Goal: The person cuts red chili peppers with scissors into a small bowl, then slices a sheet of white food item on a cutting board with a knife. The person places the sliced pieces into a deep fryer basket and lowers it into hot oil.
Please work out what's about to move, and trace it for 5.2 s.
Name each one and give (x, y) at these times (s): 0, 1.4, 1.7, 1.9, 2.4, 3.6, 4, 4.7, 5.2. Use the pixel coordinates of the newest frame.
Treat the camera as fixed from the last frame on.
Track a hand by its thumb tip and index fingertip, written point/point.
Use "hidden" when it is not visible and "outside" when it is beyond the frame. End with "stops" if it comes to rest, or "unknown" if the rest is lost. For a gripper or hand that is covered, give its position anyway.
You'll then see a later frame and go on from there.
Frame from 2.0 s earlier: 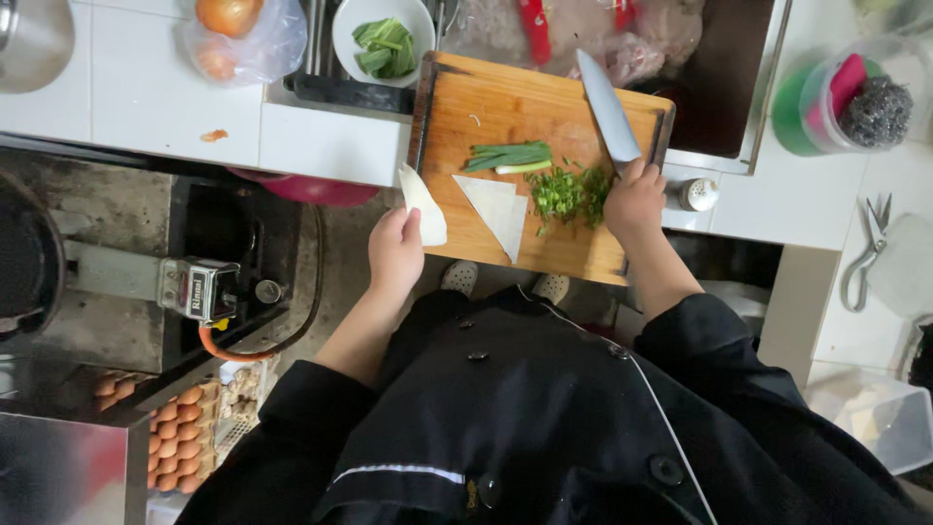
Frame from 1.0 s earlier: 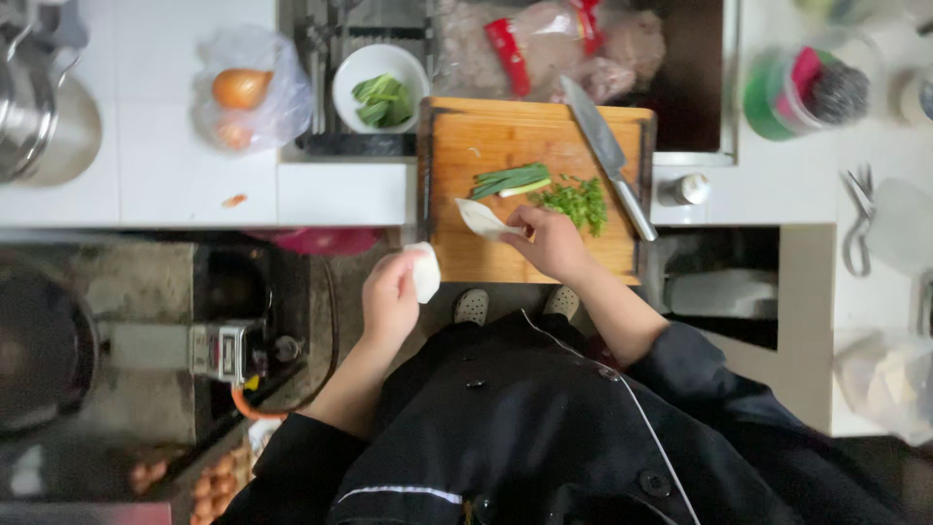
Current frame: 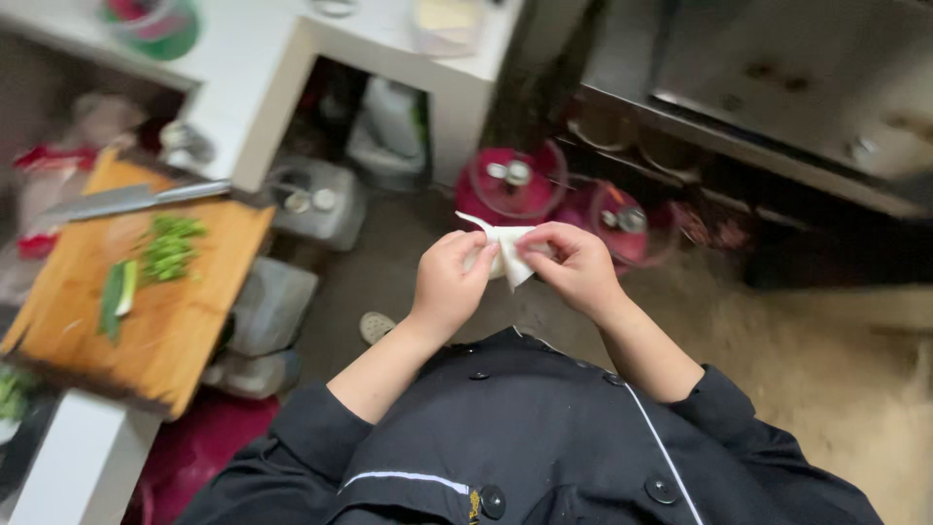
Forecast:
white triangular wrapper pieces: (493, 242) outside outside outside outside outside outside outside outside
white triangular wrapper pieces: (515, 257) outside outside outside hidden hidden hidden hidden hidden
left hand: (491, 248)/(488, 244) outside outside outside outside outside outside outside outside
right hand: (523, 257)/(521, 236) outside outside outside outside outside outside outside outside

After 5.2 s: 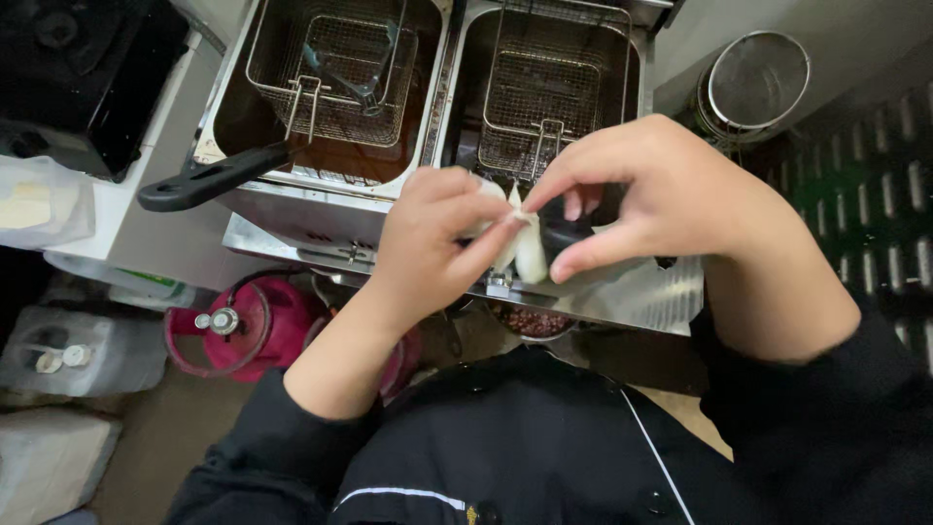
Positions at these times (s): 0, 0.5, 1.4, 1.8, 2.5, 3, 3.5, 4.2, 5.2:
white triangular wrapper pieces: (513, 230) (489, 167) (468, 129) (505, 146) (516, 86) (538, 122) (537, 154) (517, 108) (528, 125)
left hand: (511, 222)/(505, 215) (497, 156)/(485, 150) (459, 148)/(462, 79) (477, 125)/(464, 62) (441, 95)/(451, 86) (528, 126)/(528, 99) (536, 111)/(531, 107) (499, 86)/(503, 64) (516, 95)/(544, 88)
right hand: (565, 268)/(539, 200) (514, 163)/(514, 142) (584, 85)/(584, 41) (508, 127)/(500, 113) (568, 54)/(562, 55) (553, 92)/(546, 95) (536, 134)/(542, 104) (596, 69)/(607, 27) (553, 109)/(562, 95)

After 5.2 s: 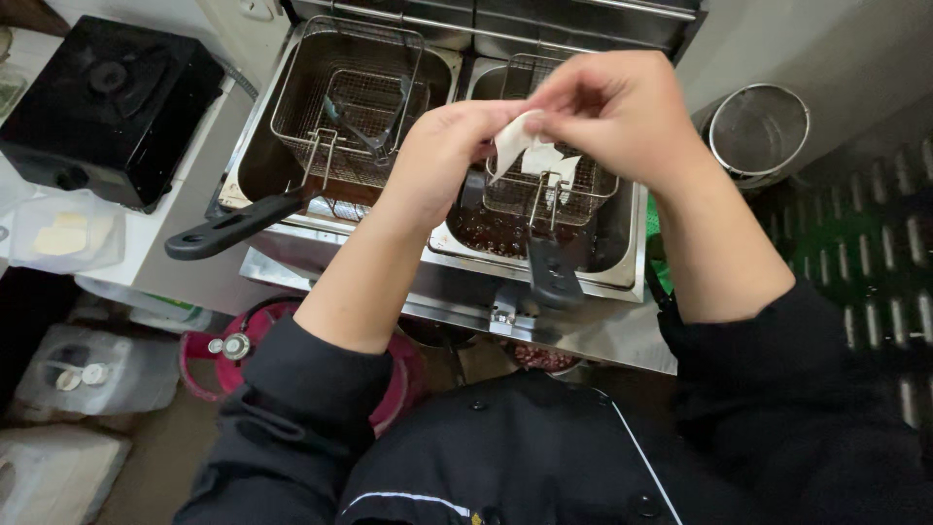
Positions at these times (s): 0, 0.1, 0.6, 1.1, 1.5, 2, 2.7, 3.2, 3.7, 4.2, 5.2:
white triangular wrapper pieces: (512, 143) (518, 140) (526, 173) (565, 134) (565, 134) (565, 134) (565, 134) (565, 134) (433, 159) (441, 160) (445, 154)
long black tongs: hidden hidden hidden (676, 259) (676, 259) (695, 241) (663, 175) (497, 159) (457, 123) (444, 144) (438, 153)
wire fryer basket with black handle: (557, 141) (557, 141) (557, 141) (557, 141) (585, 123) (584, 165) (426, 147) stops
left hand: (501, 119)/(526, 113) (511, 117)/(536, 115) (538, 150)/(527, 147) (594, 339)/(557, 215) (576, 270)/(548, 278) (595, 272)/(564, 245) (337, 351)/(306, 317) (304, 358)/(285, 335) (313, 344)/(299, 333) (322, 345)/(312, 337) (317, 343)/(308, 338)
right hand: (533, 128)/(539, 115) (542, 126)/(547, 117) (545, 144)/(537, 132) (631, 129)/(634, 89) (705, 255)/(709, 242) (647, 268)/(678, 263) (700, 243)/(706, 217) (606, 177)/(633, 113) (547, 142)/(571, 90) (553, 157)/(603, 122) (550, 173)/(583, 140)

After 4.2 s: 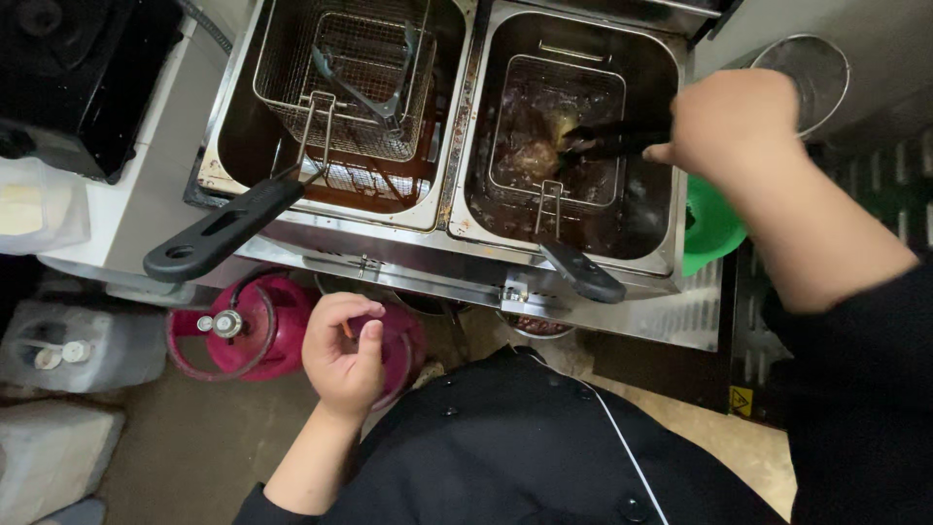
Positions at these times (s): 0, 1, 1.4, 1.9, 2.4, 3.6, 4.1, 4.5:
white triangular wrapper pieces: (545, 141) (535, 131) (521, 152) (525, 102) (537, 131) (546, 99) stops
long black tongs: (620, 139) (606, 146) (615, 129) (631, 147) (614, 120) (646, 150) (622, 139) (638, 157)
right hand: (649, 160)/(713, 134) (640, 176)/(684, 147) (643, 154)/(694, 123) (663, 156)/(710, 116) (642, 147)/(679, 93) (677, 166)/(721, 109) (653, 156)/(688, 115) (681, 182)/(730, 149)

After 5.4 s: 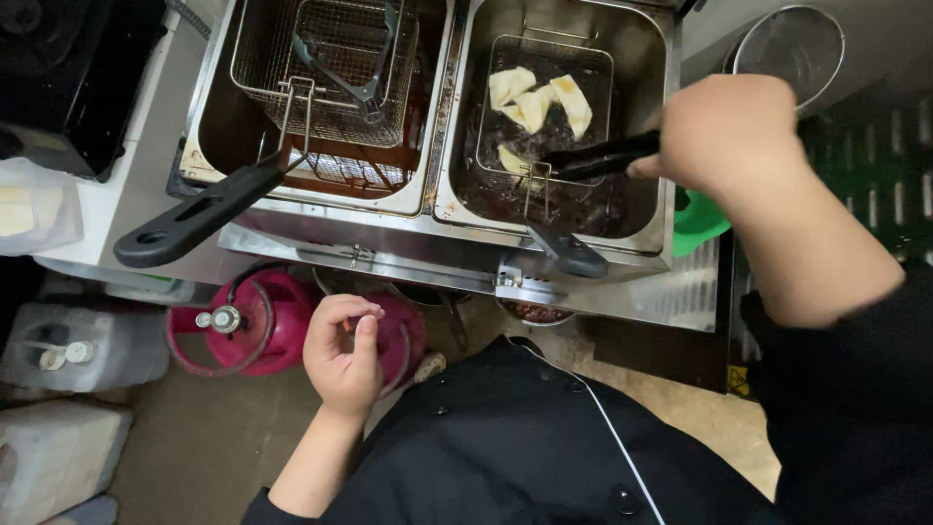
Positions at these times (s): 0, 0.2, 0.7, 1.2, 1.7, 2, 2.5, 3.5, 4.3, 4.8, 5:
white triangular wrapper pieces: (538, 101) (541, 101) (541, 109) (552, 131) (557, 128) (568, 117) (572, 127) (583, 142) (610, 134) (602, 134) (602, 134)
long black tongs: (606, 155) (629, 116) (610, 137) (630, 110) (595, 117) (613, 149) (651, 112) (627, 161) (677, 162) (711, 164) (712, 182)
left hand: (370, 316)/(365, 311) (367, 316)/(364, 310) (372, 318)/(368, 314) (375, 318)/(371, 313) (375, 316)/(372, 310) (376, 312)/(372, 307) (371, 309)/(368, 305) (390, 312)/(387, 306) stops
right hand: (643, 175)/(699, 154) (650, 142)/(697, 109) (651, 158)/(686, 110) (652, 138)/(709, 115) (620, 141)/(671, 109) (655, 171)/(702, 139) (684, 145)/(728, 105) (664, 192)/(698, 155) (708, 188)/(749, 139) (757, 208)/(791, 148) (754, 220)/(786, 157)

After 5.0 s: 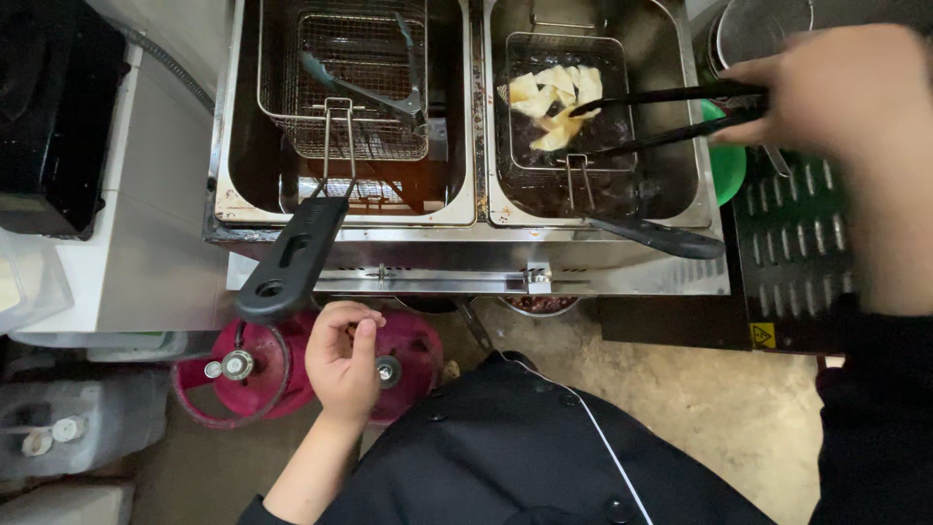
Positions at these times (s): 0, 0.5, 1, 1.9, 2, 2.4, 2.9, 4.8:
white triangular wrapper pieces: (553, 92) (548, 95) (537, 93) (545, 92) (547, 87) (558, 108) (526, 121) (547, 156)
long black tongs: (674, 117) (692, 72) (650, 96) (619, 73) (597, 70) (623, 77) (599, 110) (343, 135)
left hand: (373, 320)/(370, 318) (373, 322)/(369, 317) (369, 321)/(367, 318) (364, 325)/(361, 322) (368, 325)/(365, 322) (365, 328)/(363, 325) (389, 330)/(387, 326) outside
right hand: (723, 148)/(745, 74) (720, 115)/(770, 43) (708, 115)/(753, 73) (648, 101)/(689, 52) (630, 106)/(669, 53) (645, 103)/(707, 73) (627, 134)/(682, 102) (337, 109)/(376, 79)

